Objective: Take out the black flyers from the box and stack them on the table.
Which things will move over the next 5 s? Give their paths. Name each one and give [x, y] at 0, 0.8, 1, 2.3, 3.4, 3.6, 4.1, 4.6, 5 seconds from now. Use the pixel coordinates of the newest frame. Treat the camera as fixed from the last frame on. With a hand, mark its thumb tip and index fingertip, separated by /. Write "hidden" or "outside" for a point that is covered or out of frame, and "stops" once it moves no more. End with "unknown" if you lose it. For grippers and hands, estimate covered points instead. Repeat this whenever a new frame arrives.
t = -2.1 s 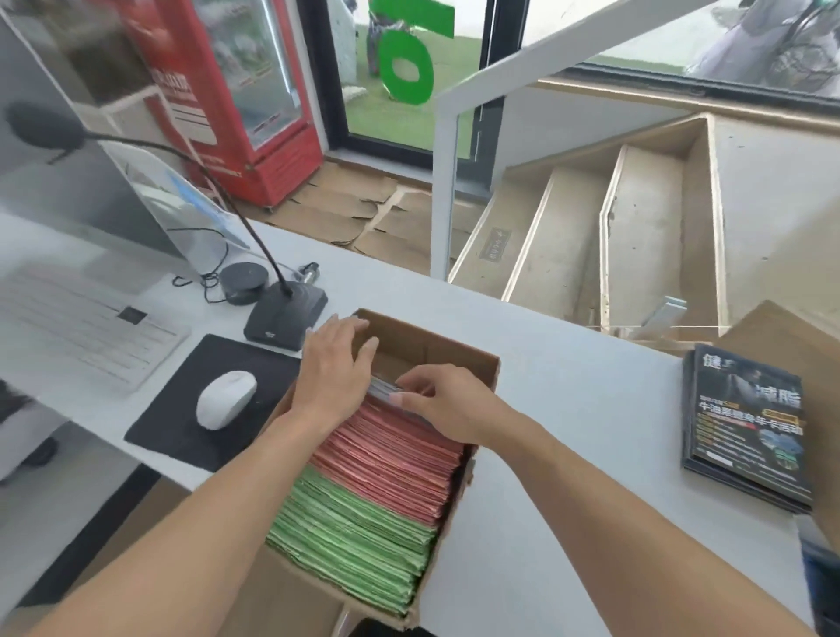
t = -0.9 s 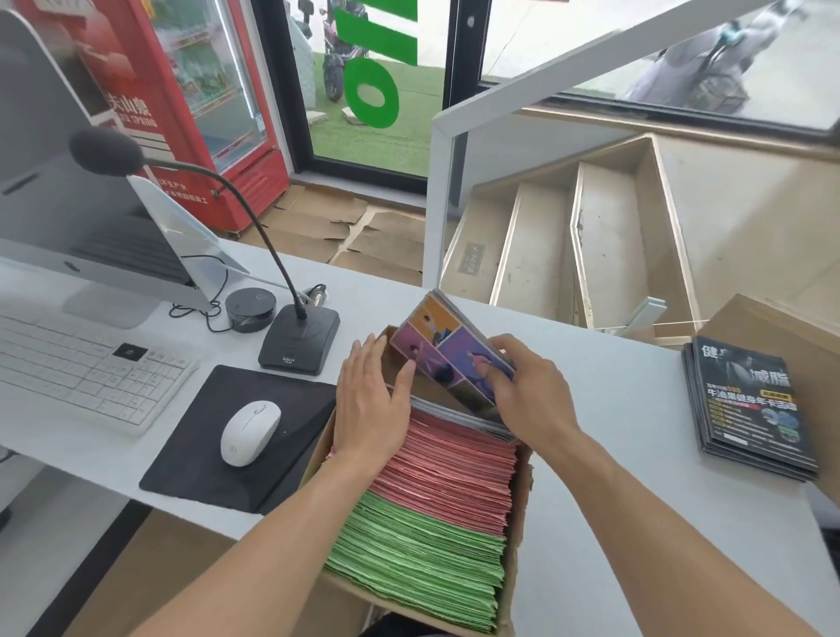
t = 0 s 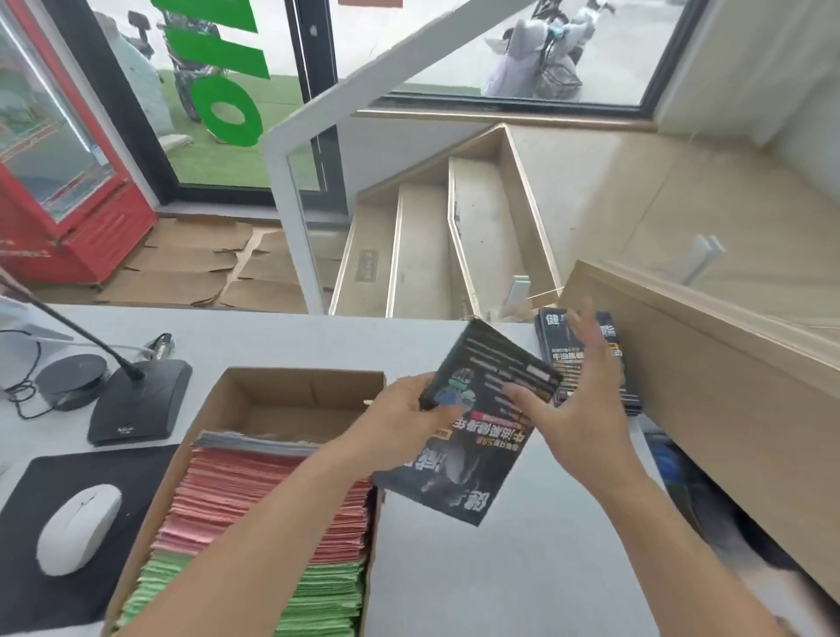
bunch of black flyers: [470, 423] [518, 365] [526, 379] [513, 368] stops
bunch of black flyers: [260, 444] [260, 444] [260, 444] [260, 444] [280, 445] [274, 445] [279, 425] [261, 376] [335, 362]
left hand: [465, 403]/[472, 399] [507, 365]/[503, 352] [507, 386]/[507, 374] [490, 354]/[478, 355] [238, 401]/[246, 386] [226, 418]/[232, 400] [247, 430]/[221, 395] [256, 398]/[233, 384] [348, 376]/[369, 378]
right hand: [504, 387]/[572, 300] [557, 396]/[558, 382] [553, 388]/[552, 363] [583, 373]/[582, 351] [280, 440]/[287, 429] [270, 456]/[275, 442] [296, 415]/[292, 413] [323, 375]/[310, 361] [366, 431]/[359, 382]

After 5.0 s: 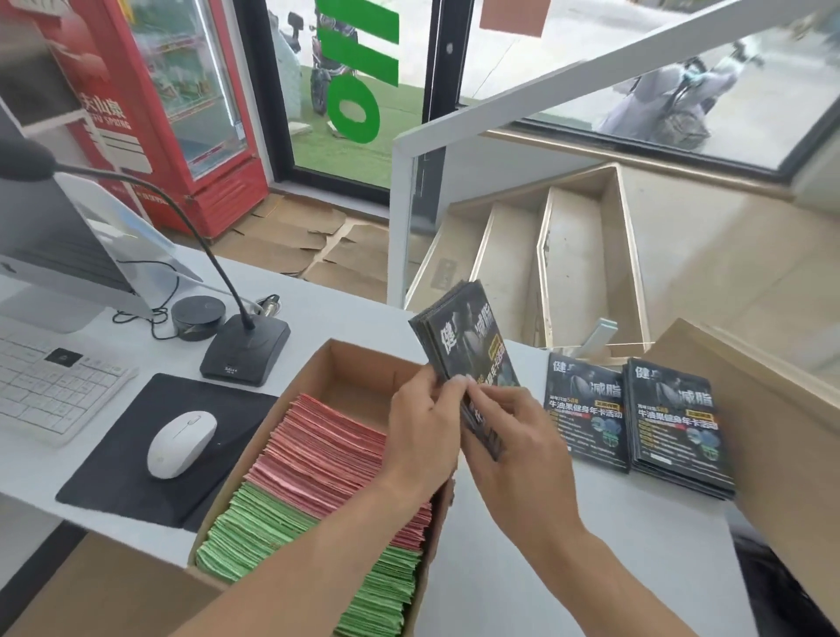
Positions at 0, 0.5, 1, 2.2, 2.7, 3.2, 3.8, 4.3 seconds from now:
bunch of black flyers: [469, 357] [621, 454] [662, 494] [661, 378] [698, 376] [784, 361] [784, 361] hidden
bunch of black flyers: [677, 423] [677, 423] [677, 423] [677, 423] [677, 423] [684, 404] [574, 401] [594, 404]
left hand: [457, 373]/[477, 380] [549, 424]/[559, 421] [546, 487]/[565, 464] [560, 394]/[560, 384] [596, 408]/[563, 370] [678, 430]/[638, 400] [552, 406]/[555, 397] [590, 441]/[544, 372]
right hand: [457, 430]/[463, 382] [596, 444]/[600, 425] [601, 502]/[604, 478] [660, 420]/[677, 395] [671, 426]/[719, 431] [703, 428]/[730, 415] [611, 409]/[620, 388] [640, 444]/[681, 415]

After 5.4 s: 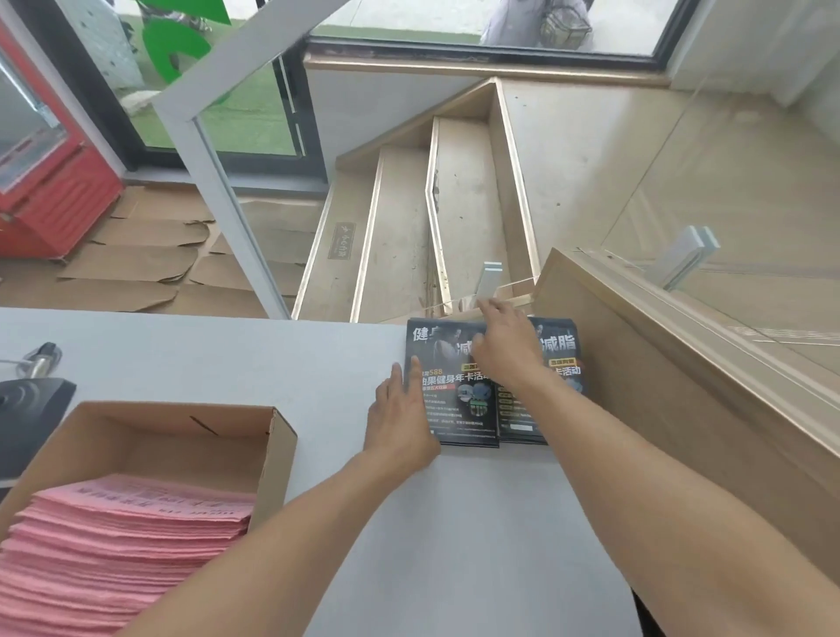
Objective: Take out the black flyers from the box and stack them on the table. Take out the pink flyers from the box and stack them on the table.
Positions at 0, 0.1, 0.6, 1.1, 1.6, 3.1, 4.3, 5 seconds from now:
bunch of black flyers: [545, 373] [545, 373] [543, 368] [456, 356] [440, 378] [453, 376] stops
left hand: [428, 432]/[412, 355] [461, 411]/[449, 349] [538, 404]/[501, 362] [423, 356]/[413, 353] [418, 374]/[415, 363] [439, 435]/[443, 373] [58, 589]/[16, 529] [57, 598]/[15, 531]
right hand: [485, 337]/[482, 298] [532, 352]/[545, 318] [558, 389]/[583, 382] [500, 369]/[499, 339] [528, 391]/[557, 354] [558, 431]/[532, 360] [128, 520]/[151, 502] [123, 511]/[141, 503]

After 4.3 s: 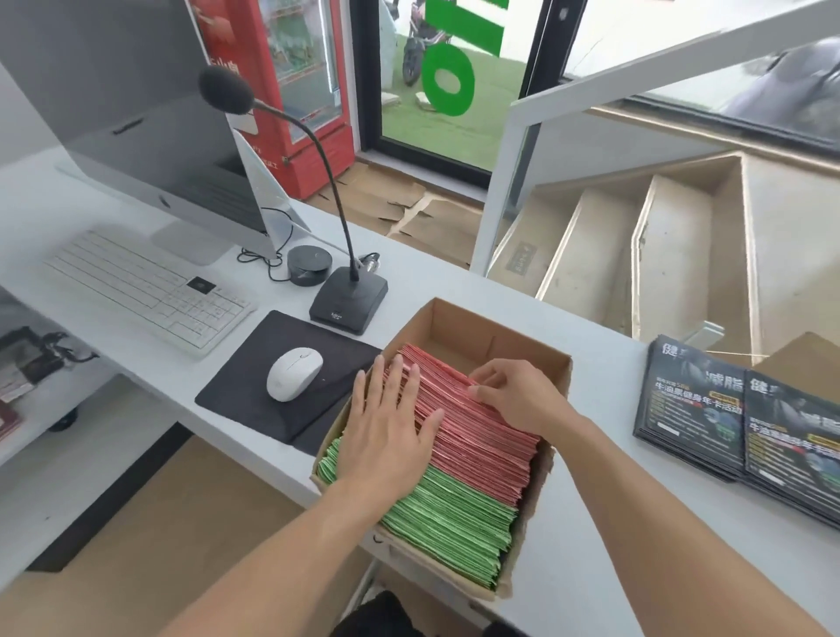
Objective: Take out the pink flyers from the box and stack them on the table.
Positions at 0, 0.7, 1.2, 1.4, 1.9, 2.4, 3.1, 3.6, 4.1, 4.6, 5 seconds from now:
bunch of pink flyers: [446, 368] [443, 372] [449, 362] [462, 358] [524, 422] [511, 316] [456, 366] [460, 358] [463, 331] [641, 450] [736, 512]
left hand: [440, 405]/[411, 357] [440, 410]/[412, 358] [442, 410]/[413, 357] [441, 410]/[412, 357] [489, 385]/[492, 391] [443, 374]/[428, 342] [457, 404]/[426, 361] [455, 408]/[429, 362] [419, 374]/[436, 367] [650, 450]/[651, 431] [662, 478]/[671, 471]
right hand: [464, 386]/[471, 382] [464, 378]/[467, 380] [479, 385]/[470, 377] [497, 381]/[476, 367] [548, 405]/[551, 397] [557, 324]/[541, 315] [461, 381]/[466, 384] [481, 377]/[483, 380] [526, 364]/[505, 346] [771, 485]/[708, 447] [833, 569]/[817, 546]

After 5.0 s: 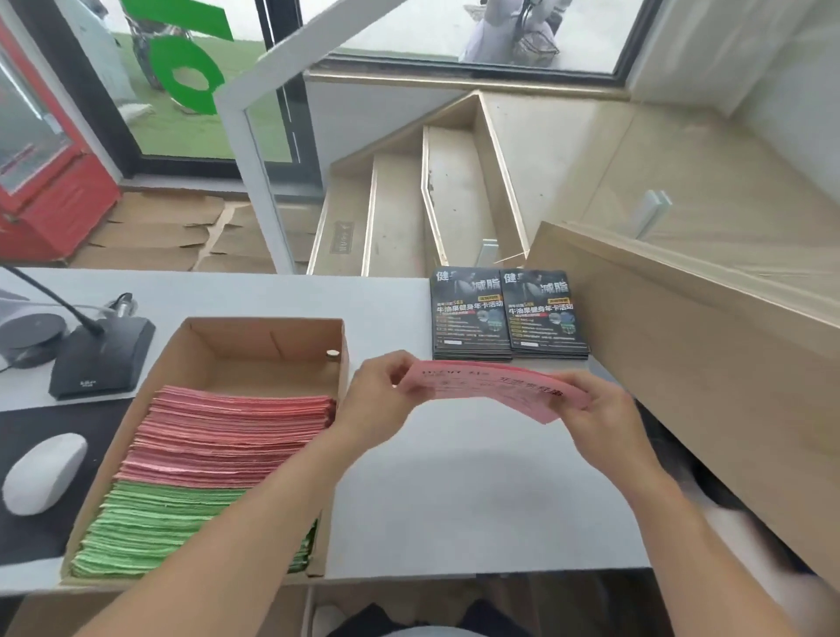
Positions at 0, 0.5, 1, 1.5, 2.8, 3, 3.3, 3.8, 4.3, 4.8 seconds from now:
bunch of pink flyers: [492, 387] [491, 424] [493, 424] [529, 396] [539, 392] stops
bunch of pink flyers: hidden hidden hidden hidden hidden hidden hidden [230, 399] [234, 378] [295, 419]
left hand: [429, 391]/[430, 382] [435, 427]/[442, 415] [437, 422]/[440, 413] [486, 423]/[481, 384] [474, 394]/[447, 343] [385, 370]/[369, 326] [234, 407]/[224, 382] [222, 419]/[199, 389] [221, 418]/[204, 390] [196, 355]/[275, 391]
right hand: [549, 396]/[534, 386] [541, 431]/[540, 420] [543, 428]/[542, 413] [574, 406]/[594, 370] [528, 387]/[519, 353] [422, 367]/[410, 348] [276, 372]/[271, 366] [236, 394]/[247, 400] [283, 381]/[258, 372] [301, 384]/[283, 365]

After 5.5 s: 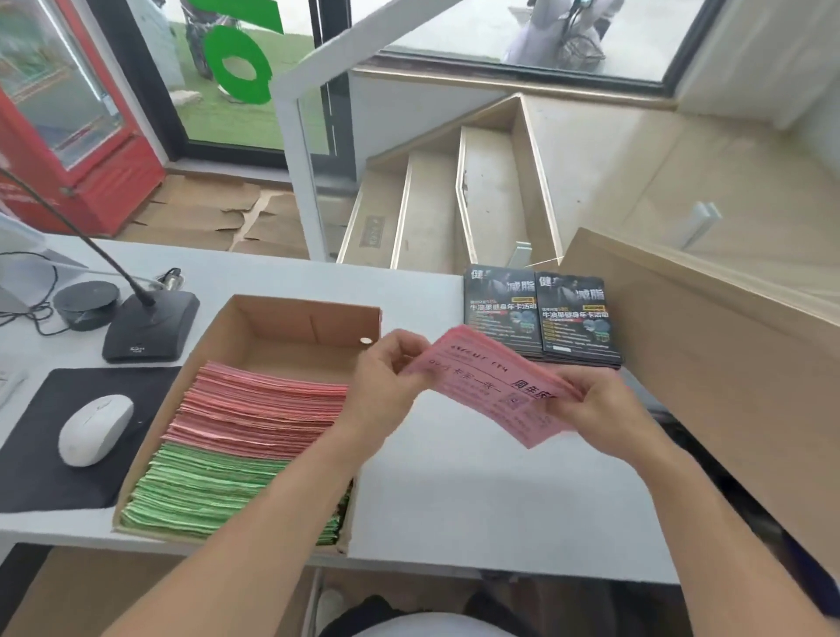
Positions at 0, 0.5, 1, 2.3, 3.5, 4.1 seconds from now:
bunch of pink flyers: [492, 382] [528, 454] [542, 442] [585, 395] [531, 403] [531, 403]
bunch of pink flyers: hidden hidden hidden hidden [278, 383] [276, 356]
left hand: [438, 378]/[434, 361] [458, 458]/[462, 449] [469, 448]/[475, 429] [508, 393]/[491, 345] [255, 380]/[229, 344] [254, 375]/[215, 339]
right hand: [539, 405]/[522, 386] [565, 458]/[561, 439] [581, 448]/[584, 425] [573, 391]/[565, 357] [281, 384]/[287, 379] [314, 357]/[293, 347]

